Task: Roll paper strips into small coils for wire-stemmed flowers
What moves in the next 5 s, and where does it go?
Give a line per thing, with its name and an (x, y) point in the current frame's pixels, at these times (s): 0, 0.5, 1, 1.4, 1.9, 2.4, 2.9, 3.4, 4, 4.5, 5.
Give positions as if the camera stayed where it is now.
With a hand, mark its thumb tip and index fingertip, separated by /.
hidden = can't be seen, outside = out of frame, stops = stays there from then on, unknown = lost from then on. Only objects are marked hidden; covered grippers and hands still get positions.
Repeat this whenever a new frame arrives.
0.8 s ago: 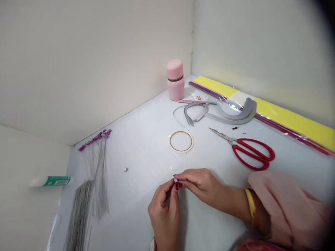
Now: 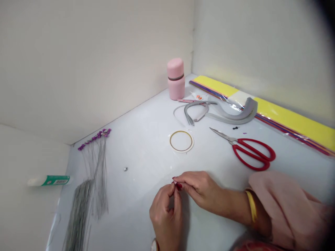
left hand: (175, 192)/(177, 188) (173, 189)/(172, 182) (172, 192)/(175, 186) (173, 192)/(177, 187) (175, 192)/(178, 189) (174, 188)/(174, 184) (174, 190)/(175, 184) (175, 191)/(177, 187) (174, 190)/(177, 188) (173, 189)/(174, 182) (175, 191)/(177, 185)

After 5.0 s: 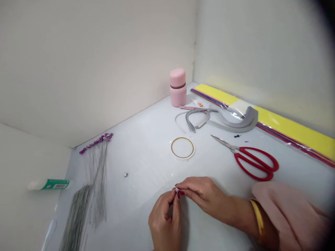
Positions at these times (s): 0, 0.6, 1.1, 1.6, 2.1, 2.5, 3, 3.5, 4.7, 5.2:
right hand: (184, 191)/(176, 191) (184, 192)/(177, 194) (183, 192)/(176, 195) (179, 187)/(182, 199) (180, 187)/(180, 196) (182, 192)/(174, 193) stops

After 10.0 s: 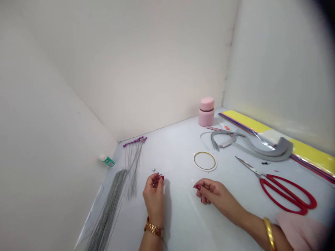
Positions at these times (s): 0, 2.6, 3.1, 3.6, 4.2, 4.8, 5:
small pink folded paper star: (160, 176) (152, 172) stops
small bundle of silver paper strips: (218, 133) (218, 133) (235, 127) (204, 168) (209, 173) (241, 152) (237, 149)
single silver paper strip: hidden hidden hidden hidden hidden (218, 135) (197, 162)
right hand: (198, 185)/(197, 191) (221, 129)/(222, 126) (225, 121)/(223, 119) (212, 178)/(210, 177) (215, 181)/(215, 182) (235, 158)/(230, 162) (234, 157)/(228, 160)

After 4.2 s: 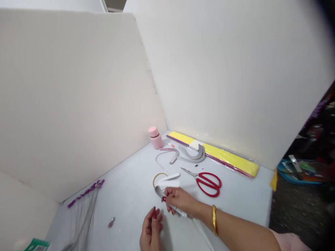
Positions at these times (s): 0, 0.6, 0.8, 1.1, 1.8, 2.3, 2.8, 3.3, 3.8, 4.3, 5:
small bundle of silver paper strips: (160, 193) (176, 165) (174, 164) (169, 161) (164, 162) stops
single silver paper strip: hidden (163, 156) (147, 188) (148, 196) (152, 221) (146, 224) (153, 210) outside outside (153, 206) (152, 210)
left hand: (153, 213)/(153, 209) (159, 161)/(160, 160) (141, 180)/(140, 178) unknown
right hand: (165, 199)/(166, 200) (175, 171)/(173, 175) (174, 170)/(173, 175) (169, 163)/(170, 160) (166, 199)/(163, 198) (161, 188)/(164, 197) (158, 198)/(156, 202) (159, 202)/(160, 208) (158, 206)/(160, 213) (158, 201)/(156, 207) (154, 209)/(154, 209)

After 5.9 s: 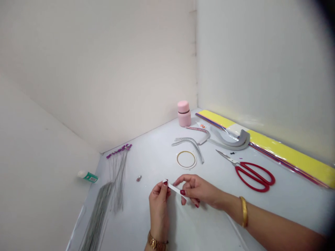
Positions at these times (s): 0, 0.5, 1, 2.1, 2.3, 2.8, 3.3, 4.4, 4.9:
single silver paper strip: (177, 190) (189, 202) (180, 191) (182, 188) (186, 187) (183, 186) (183, 183) (181, 177) (179, 174)
left hand: (166, 183)/(169, 189) (169, 183)/(170, 186) (168, 184)/(171, 188) (180, 189)/(184, 190) (185, 192)/(188, 194) (186, 191)/(187, 195) (185, 191)/(190, 197) (185, 194)/(188, 194) (184, 191)/(185, 192)
right hand: (181, 191)/(175, 187) (183, 189)/(173, 188) (181, 179)/(179, 184) (179, 184)/(181, 185) (184, 173)/(185, 176) (181, 182)/(183, 187) (181, 177)/(185, 184) (181, 179)/(185, 187) (182, 180)/(184, 186)

